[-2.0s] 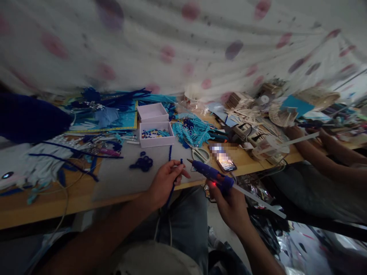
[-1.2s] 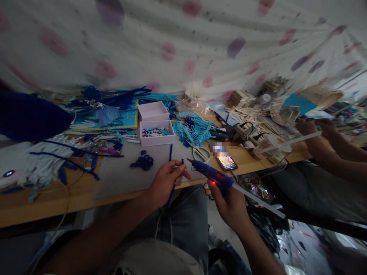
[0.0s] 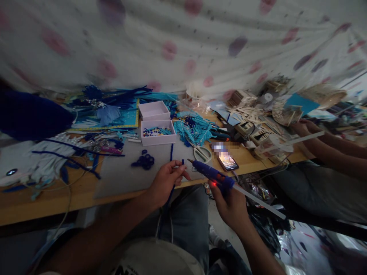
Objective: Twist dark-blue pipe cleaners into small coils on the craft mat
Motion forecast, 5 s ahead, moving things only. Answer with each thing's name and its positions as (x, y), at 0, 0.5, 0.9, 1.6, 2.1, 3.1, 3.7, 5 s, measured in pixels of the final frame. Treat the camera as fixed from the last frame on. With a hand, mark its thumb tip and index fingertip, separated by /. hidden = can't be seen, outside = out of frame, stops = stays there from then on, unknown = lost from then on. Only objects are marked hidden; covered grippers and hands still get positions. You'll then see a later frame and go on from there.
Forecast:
blue hot glue gun: (214, 175) (215, 175) (215, 175) (216, 176) (224, 172) (266, 149) (249, 151) (239, 152)
long dark-blue pipe cleaner: (171, 194) (171, 194) (171, 195) (171, 195) (171, 195) (169, 194) (171, 196) (154, 199)
left hand: (189, 166)/(185, 167) (190, 166)/(185, 168) (189, 166)/(185, 168) (189, 166)/(184, 168) (189, 167)/(184, 168) (186, 165)/(180, 167) (188, 167)/(181, 169) (162, 162)/(163, 166)
right hand: (210, 182)/(210, 184) (211, 181)/(210, 184) (211, 181)/(211, 184) (212, 182)/(212, 186) (217, 179)/(216, 185) (259, 152)/(258, 155) (244, 155)/(245, 156) (159, 188)/(155, 189)

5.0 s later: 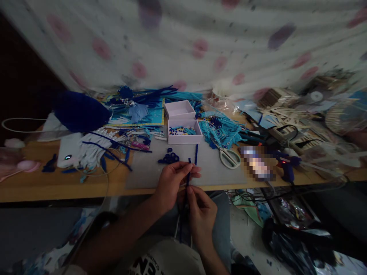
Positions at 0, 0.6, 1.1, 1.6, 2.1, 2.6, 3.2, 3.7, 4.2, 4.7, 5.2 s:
long dark-blue pipe cleaner: (185, 200) (183, 210) (190, 213) (189, 202) (188, 198) (194, 201) (195, 205) (195, 203) (198, 194) stops
left hand: (196, 164)/(193, 167) (194, 164)/(194, 165) (198, 167)/(196, 168) (201, 171)/(199, 175) (202, 175)/(199, 180) (203, 176)/(200, 181) (198, 174)/(197, 179) (198, 174)/(197, 179) (197, 174)/(193, 179) stops
right hand: (188, 189)/(183, 190) (189, 193)/(184, 194) (193, 195)/(186, 196) (200, 197)/(194, 192) (213, 202)/(201, 193) (217, 202)/(204, 192) (213, 201)/(203, 189) (215, 201)/(203, 189) (209, 201)/(200, 190) (208, 200)/(200, 191) (210, 194)/(204, 186)

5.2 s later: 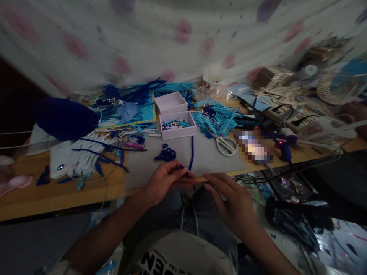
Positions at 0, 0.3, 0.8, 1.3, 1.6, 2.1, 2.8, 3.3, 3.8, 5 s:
long dark-blue pipe cleaner: (194, 188) (194, 190) (193, 191) (191, 192) (193, 193) (191, 191) (185, 189) (187, 191) stops
right hand: (207, 185)/(201, 177) (197, 168)/(187, 161) (211, 151)/(209, 153) (228, 168)/(230, 165) (205, 176)/(200, 172) (197, 170)/(191, 174) (190, 169)/(187, 163) (189, 173)/(185, 165) (187, 172)/(185, 165) (183, 170)/(187, 163)

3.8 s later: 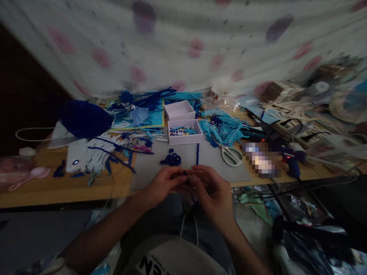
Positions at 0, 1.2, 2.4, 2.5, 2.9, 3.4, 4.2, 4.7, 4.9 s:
long dark-blue pipe cleaner: (192, 196) (190, 197) (190, 200) (189, 200) (181, 202) (175, 203) (183, 205) (184, 204) (187, 202)
left hand: (193, 178)/(191, 179) (194, 180)/(190, 182) (195, 181)/(189, 186) (194, 181)/(189, 186) (192, 174)/(188, 182) (191, 173)/(189, 175) (191, 173)/(187, 174) (193, 172)/(188, 175) (191, 172)/(191, 174)
right hand: (192, 178)/(190, 170) (188, 175)/(192, 169) (193, 170)/(191, 170) (199, 167)/(193, 169) (190, 184)/(189, 183) (194, 182)/(189, 184) (189, 183)/(189, 186) (187, 181)/(187, 180) (189, 180)/(190, 180)

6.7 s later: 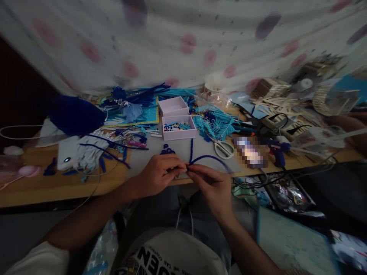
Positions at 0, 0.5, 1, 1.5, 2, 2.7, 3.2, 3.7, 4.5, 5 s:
long dark-blue pipe cleaner: (210, 157) (198, 220) (182, 220) (191, 193) (200, 136) (202, 154) (200, 154) (233, 193) (222, 202) (196, 130)
left hand: (186, 169)/(186, 174) (187, 169)/(183, 174) (185, 167)/(184, 173) (188, 168)/(183, 172) (189, 172)/(183, 176) (184, 166)/(184, 172) (183, 174)/(181, 180) (186, 168)/(183, 176) (190, 175)/(181, 181) (173, 160)/(175, 162)
right hand: (189, 173)/(189, 168) (191, 179)/(183, 176) (184, 178)/(186, 175) (189, 170)/(184, 169) (187, 173)/(188, 166) (187, 171)/(190, 170) (185, 175)/(188, 173) (192, 177)/(184, 176) (190, 182)/(180, 181) (176, 159)/(177, 155)

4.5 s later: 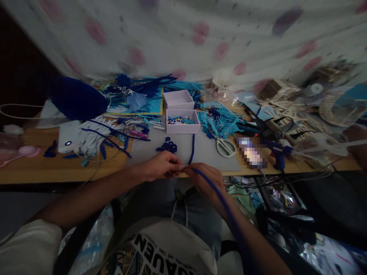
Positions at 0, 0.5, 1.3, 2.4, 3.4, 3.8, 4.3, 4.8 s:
long dark-blue pipe cleaner: (221, 197) (200, 125) (184, 110) (206, 99) (196, 97) (187, 100) (216, 105) (179, 79)
left hand: (191, 168)/(181, 173) (174, 153)/(176, 155) (166, 134)/(168, 136) (170, 131)/(166, 136) (170, 129)/(167, 137) (163, 133)/(169, 131) (170, 128)/(164, 138) (155, 120)/(160, 116)
right hand: (190, 175)/(180, 174) (178, 152)/(178, 148) (170, 135)/(172, 131) (173, 131)/(169, 133) (173, 129)/(171, 131) (171, 130)/(170, 129) (174, 132)/(168, 135) (160, 116)/(158, 113)

